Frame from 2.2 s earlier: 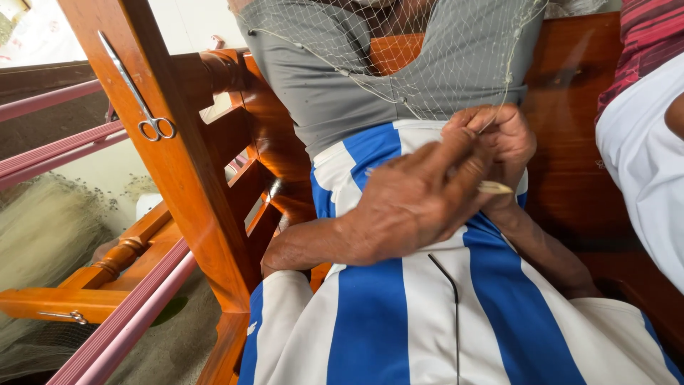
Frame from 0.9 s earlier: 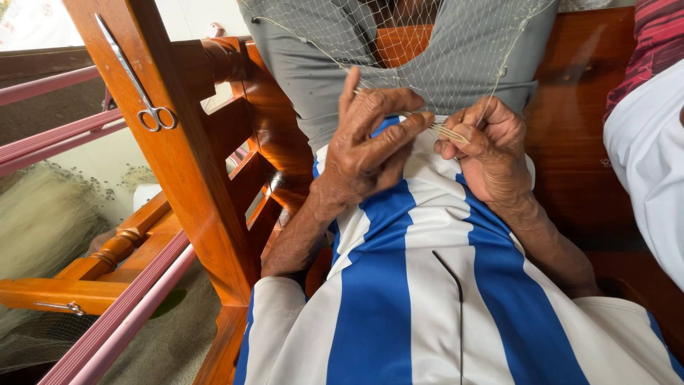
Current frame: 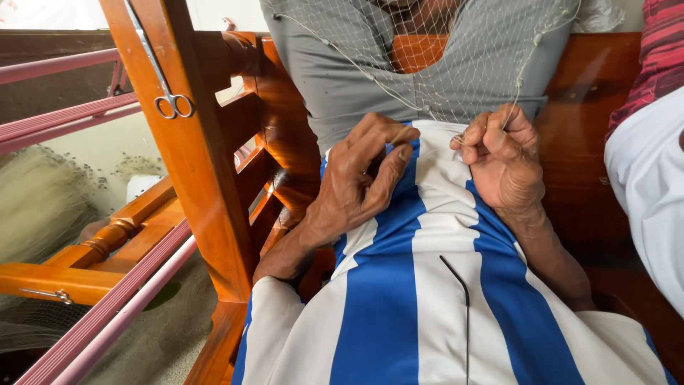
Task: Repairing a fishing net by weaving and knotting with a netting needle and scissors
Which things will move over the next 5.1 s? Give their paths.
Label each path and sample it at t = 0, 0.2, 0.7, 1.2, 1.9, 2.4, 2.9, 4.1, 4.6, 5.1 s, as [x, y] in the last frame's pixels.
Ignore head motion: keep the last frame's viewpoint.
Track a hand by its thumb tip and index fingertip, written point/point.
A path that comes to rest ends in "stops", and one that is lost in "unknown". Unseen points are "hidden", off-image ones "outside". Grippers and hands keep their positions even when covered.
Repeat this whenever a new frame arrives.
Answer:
small steel scissors: [156, 64] [156, 64] [156, 64] [156, 64] [156, 64] [156, 64] [156, 64] [462, 127] [457, 146] [404, 138]
pale wooden netting needle: hidden hidden [377, 129] [406, 148] [442, 172] hidden hidden [504, 89] [479, 99] [505, 124]
fine mesh fishing net: [433, 62] [440, 65] [439, 62] [442, 58] [440, 22] [441, 24] [418, 33] outside [413, 21] [429, 10]
left hand: [406, 148]/[421, 132] [435, 184]/[451, 177] [412, 136]/[431, 136] [442, 163]/[458, 162] [440, 173]/[442, 147] [377, 118]/[381, 93] [521, 136]/[520, 115] [444, 156]/[439, 134] [431, 188]/[439, 152] [410, 141]/[400, 106]
right hand: [490, 131]/[494, 131] [490, 131]/[496, 130] [457, 140]/[473, 127] [451, 110]/[464, 97] [472, 91]/[452, 73] [480, 92]/[463, 81] [510, 127]/[464, 94] [499, 47]/[476, 46] [468, 66]/[439, 74] [493, 81]/[463, 76]

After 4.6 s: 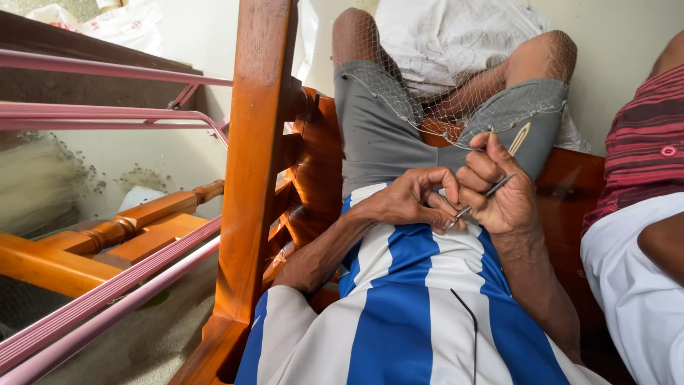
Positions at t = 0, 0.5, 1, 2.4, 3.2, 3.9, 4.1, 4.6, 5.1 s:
small steel scissors: [477, 201] [439, 184] [459, 178] [456, 204] [454, 197] [453, 199] [452, 210] [254, 74] [239, 80]
pale wooden netting needle: [500, 167] [520, 186] [503, 195] [549, 194] [546, 192] [539, 193] [534, 192] [535, 199] [516, 193]
fine mesh fishing net: [460, 105] [475, 99] [468, 105] [473, 111] [471, 114] [469, 118] [472, 118] [477, 120] [487, 117]
left hand: [452, 231]/[462, 203] [444, 187]/[444, 158] [450, 188]/[458, 164] [438, 224]/[462, 194] [427, 221]/[465, 201] [428, 213]/[458, 201] [424, 221]/[452, 213] [253, 110]/[266, 89] [245, 118]/[236, 101]
right hand: [494, 143]/[473, 143] [513, 155]/[494, 146] [502, 163]/[485, 150] [515, 189]/[486, 155] [514, 212]/[475, 167] [505, 212]/[469, 168] [501, 206]/[467, 164] [498, 181]/[480, 174] [488, 173]/[477, 162]

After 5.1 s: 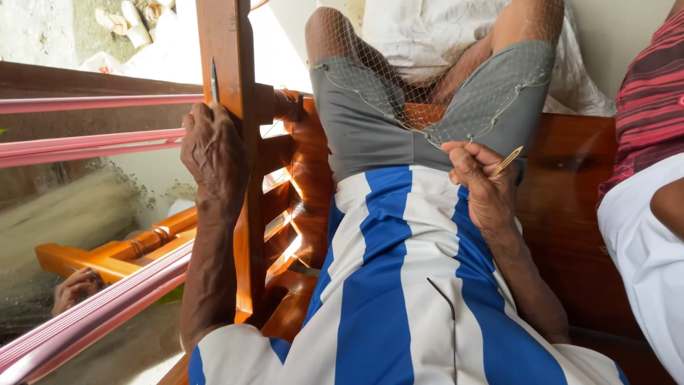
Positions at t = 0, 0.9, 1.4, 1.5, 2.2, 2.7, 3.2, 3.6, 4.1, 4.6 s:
small steel scissors: [215, 94] [222, 111] stops
pale wooden netting needle: [499, 169] hidden hidden hidden [223, 40] stops
fine mesh fishing net: [449, 94] [427, 86] [428, 95] [428, 99] [439, 107] [420, 98] [427, 93] [427, 99] [431, 77] [427, 67]
left hand: [225, 128]/[214, 114] [416, 161]/[418, 163] [175, 61]/[195, 87] [186, 35]/[198, 48] [394, 237]/[419, 175] [381, 156]/[406, 110] [305, 108]/[321, 77] [350, 105]/[335, 93] [370, 86]/[417, 67] [405, 106]/[420, 99]
right hand: [457, 151]/[447, 142] [423, 160]/[425, 173] [450, 141]/[447, 136] [464, 144]/[454, 143] [465, 192]/[426, 161] [407, 187]/[384, 181] [633, 136]/[663, 86] [537, 136]/[524, 115] [472, 155]/[445, 132] [510, 86]/[498, 76]

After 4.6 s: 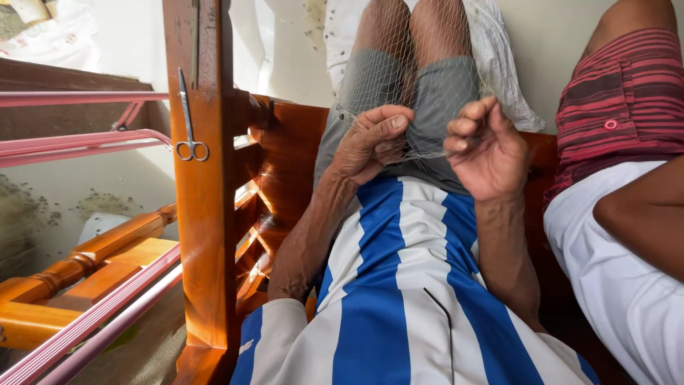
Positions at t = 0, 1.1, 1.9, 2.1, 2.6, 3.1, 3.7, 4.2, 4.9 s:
small steel scissors: [187, 120] [187, 120] [187, 120] [187, 120] [187, 120] [187, 120] [187, 120] [292, 126] [426, 133]
fine mesh fishing net: [422, 86] [422, 93] [407, 50] [402, 11] [404, 8] [406, 14] [397, 58] [398, 59] [406, 22]
left hand: [402, 123]/[415, 117] [395, 120]/[400, 111] [444, 104]/[441, 87] [443, 94]/[444, 81] [438, 85]/[441, 74] [426, 72]/[425, 64] [174, 144]/[163, 139] [147, 132]/[166, 140] [416, 133]/[423, 116]
right hand: [498, 109]/[488, 98] [450, 149]/[464, 122] [447, 129]/[450, 116] [455, 130]/[444, 120] [445, 92]/[447, 91] [455, 95]/[454, 107] [471, 81]/[473, 96] [474, 84]/[472, 90] [469, 78]/[470, 92]

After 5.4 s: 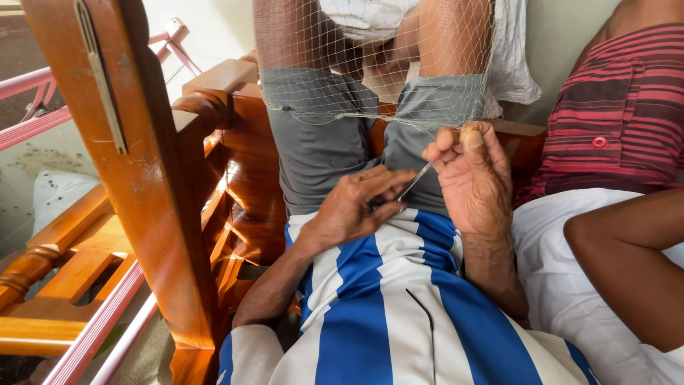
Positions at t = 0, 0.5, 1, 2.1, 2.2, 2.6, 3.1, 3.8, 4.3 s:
small steel scissors: [415, 180] [425, 177] [431, 162] [415, 138] [359, 152] [165, 203] [141, 212] [152, 220] [138, 218]
fine mesh fishing net: [390, 70] [388, 71] [385, 67] [396, 61] [396, 61] [373, 85] [444, 82] [469, 82] [405, 85]
left hand: [404, 202]/[414, 177] [407, 209]/[431, 175] [408, 188]/[419, 174] [389, 172]/[406, 143] [344, 178]/[344, 149] [173, 228]/[170, 220] [154, 248]/[146, 218] [150, 240]/[149, 227] [460, 177]/[467, 119]
right hand: [473, 138]/[466, 137] [475, 146]/[465, 144] [475, 151]/[465, 146] [460, 165]/[450, 172] [439, 170]/[431, 184] [463, 112]/[435, 93] [496, 142]/[484, 145] [496, 158]/[489, 151] [460, 170]/[458, 157]

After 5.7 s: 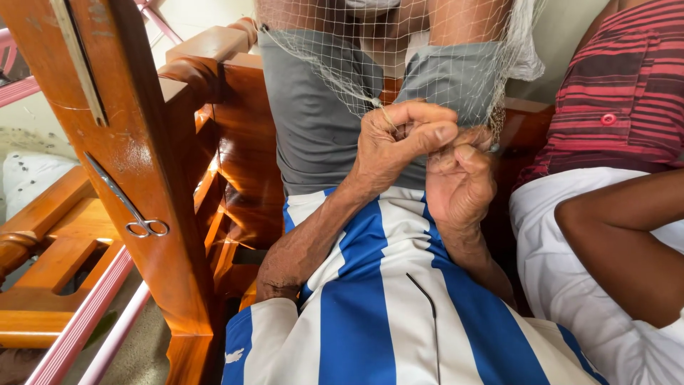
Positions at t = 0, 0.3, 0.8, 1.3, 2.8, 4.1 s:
small steel scissors: [125, 202] [125, 202] [125, 202] [125, 202] [125, 202] [376, 170]
fine mesh fishing net: [406, 62] [395, 68] [373, 77] [375, 88] [389, 80] [421, 25]
left hand: [457, 128]/[457, 110] [449, 131]/[454, 119] [434, 141]/[444, 140] [432, 154]/[440, 150] [394, 120]/[407, 92] [379, 179]/[383, 173]
right hand: [461, 147]/[460, 146] [465, 145]/[462, 132] [467, 164]/[482, 141] [446, 155]/[449, 142] [465, 141]/[466, 150] [473, 104]/[467, 108]

